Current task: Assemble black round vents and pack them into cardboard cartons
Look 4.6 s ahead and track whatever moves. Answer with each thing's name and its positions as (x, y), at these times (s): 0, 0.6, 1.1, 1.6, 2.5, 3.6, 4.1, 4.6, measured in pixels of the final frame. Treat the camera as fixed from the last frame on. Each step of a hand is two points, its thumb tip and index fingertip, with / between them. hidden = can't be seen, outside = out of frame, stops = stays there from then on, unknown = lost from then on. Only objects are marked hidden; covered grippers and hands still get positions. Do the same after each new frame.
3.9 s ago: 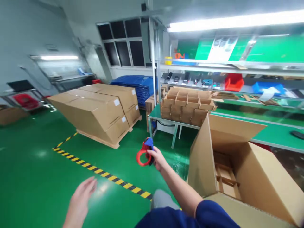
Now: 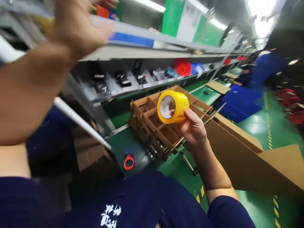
red and blue tape dispenser: (129, 161) (129, 161) (130, 160) (150, 174) (181, 182) (205, 185) (202, 188) (204, 192)
yellow tape roll: (173, 107) (107, 193) (132, 180) (149, 189) (170, 190) (186, 186) (185, 191) (187, 195)
left hand: (127, 60)/(132, 30) (103, 188)/(100, 179) (128, 180)/(124, 172) (146, 187)/(143, 178) (173, 182)/(168, 181) (201, 188)/(193, 182) (199, 192)/(190, 186) (200, 193)/(190, 188)
right hand: (184, 107)/(178, 106) (131, 159)/(135, 156) (133, 162)/(135, 155) (151, 178)/(150, 171) (186, 191)/(180, 180) (202, 185)/(193, 182) (196, 189)/(189, 186) (199, 195)/(193, 190)

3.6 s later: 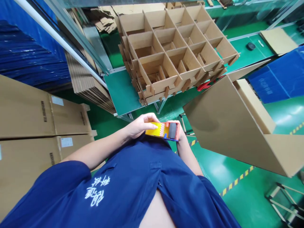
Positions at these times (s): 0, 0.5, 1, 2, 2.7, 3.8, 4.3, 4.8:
red and blue tape dispenser: (170, 131) (167, 133) (167, 136) hidden (159, 132) (167, 124) (159, 123) (173, 134)
yellow tape roll: (154, 129) (152, 132) (153, 135) (157, 131) (154, 125) (162, 118) (165, 131) (168, 141)
scrap of clear tape: hidden hidden hidden hidden hidden hidden (150, 112) (99, 115)
left hand: (159, 129)/(156, 124) (156, 132)/(153, 127) (158, 133)/(153, 129) (154, 122)/(153, 120) (155, 122)/(151, 123) (161, 118)/(161, 122) (149, 108)/(145, 109) (161, 140)/(159, 142)
right hand: (167, 130)/(163, 128) (160, 132)/(159, 130) (160, 136)/(160, 134) unknown

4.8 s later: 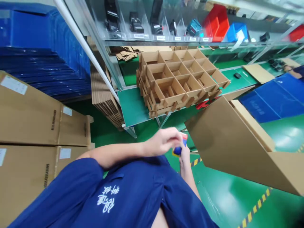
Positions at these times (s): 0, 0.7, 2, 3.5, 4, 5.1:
red and blue tape dispenser: (181, 145) (134, 112) stops
yellow tape roll: (175, 153) (140, 111) stops
brown cardboard carton: hidden hidden hidden (80, 90) (83, 86) (76, 78)
scrap of clear tape: (126, 119) (80, 121) (126, 126) hidden (136, 98) (133, 99)
left hand: (178, 140)/(176, 143) (72, 123)/(69, 123) (127, 127)/(125, 123) (95, 101)/(94, 98) (96, 101)/(95, 97) (89, 102)/(89, 99)
right hand: (178, 140)/(177, 144) (131, 114)/(135, 111) (128, 126)/(126, 127) (136, 99)/(136, 100) (135, 97)/(136, 98) (132, 97)/(133, 97)

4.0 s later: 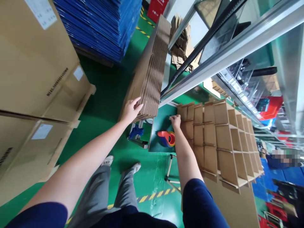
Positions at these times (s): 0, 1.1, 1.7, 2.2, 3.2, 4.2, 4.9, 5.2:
brown cardboard carton: (139, 79) (140, 66) (130, 76) (125, 139) outside outside (131, 215) outside
left hand: (141, 105)/(140, 98) (132, 102)/(133, 95) (130, 111)/(125, 101) (98, 162)/(104, 153) outside (100, 227)/(88, 215) unknown
right hand: (171, 117)/(171, 117) (171, 116)/(170, 117) (121, 90)/(131, 86) (132, 167)/(134, 150) outside outside (119, 223)/(119, 212) (147, 223)/(148, 211)

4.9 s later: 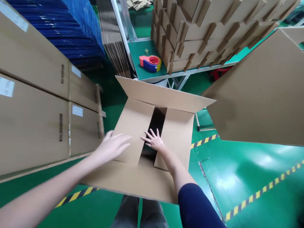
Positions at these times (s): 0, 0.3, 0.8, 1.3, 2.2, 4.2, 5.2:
red and blue tape dispenser: (150, 63) (150, 63) (150, 63) (150, 63) (125, 130) (183, 135) (217, 144)
brown cardboard carton: (154, 139) (154, 134) (154, 138) (142, 135) (126, 133) (155, 131) (161, 126)
right hand: (147, 144)/(142, 137) (154, 123)/(150, 115) (169, 141)/(172, 131) (153, 91)/(157, 83) (124, 133)/(132, 133) (181, 138)/(188, 140) (216, 146)/(222, 148)

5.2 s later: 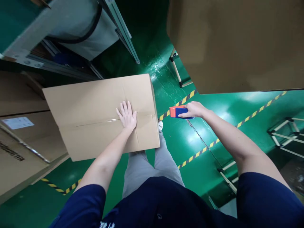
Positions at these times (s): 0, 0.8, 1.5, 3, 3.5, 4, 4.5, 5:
red and blue tape dispenser: (180, 112) (185, 123) (153, 116) (158, 166) (160, 148) (153, 179) (101, 195) (91, 190)
brown cardboard carton: (105, 117) (100, 119) (100, 119) hidden (121, 122) stops
left hand: (135, 111)/(128, 102) (175, 111)/(170, 113) (156, 97)/(153, 96) unknown
right hand: (178, 116)/(187, 113) (183, 123)/(181, 125) (152, 120)/(153, 123) (156, 168)/(157, 172) (157, 150)/(159, 153) (151, 182)/(152, 177) (100, 196)/(106, 193) (89, 191)/(97, 190)

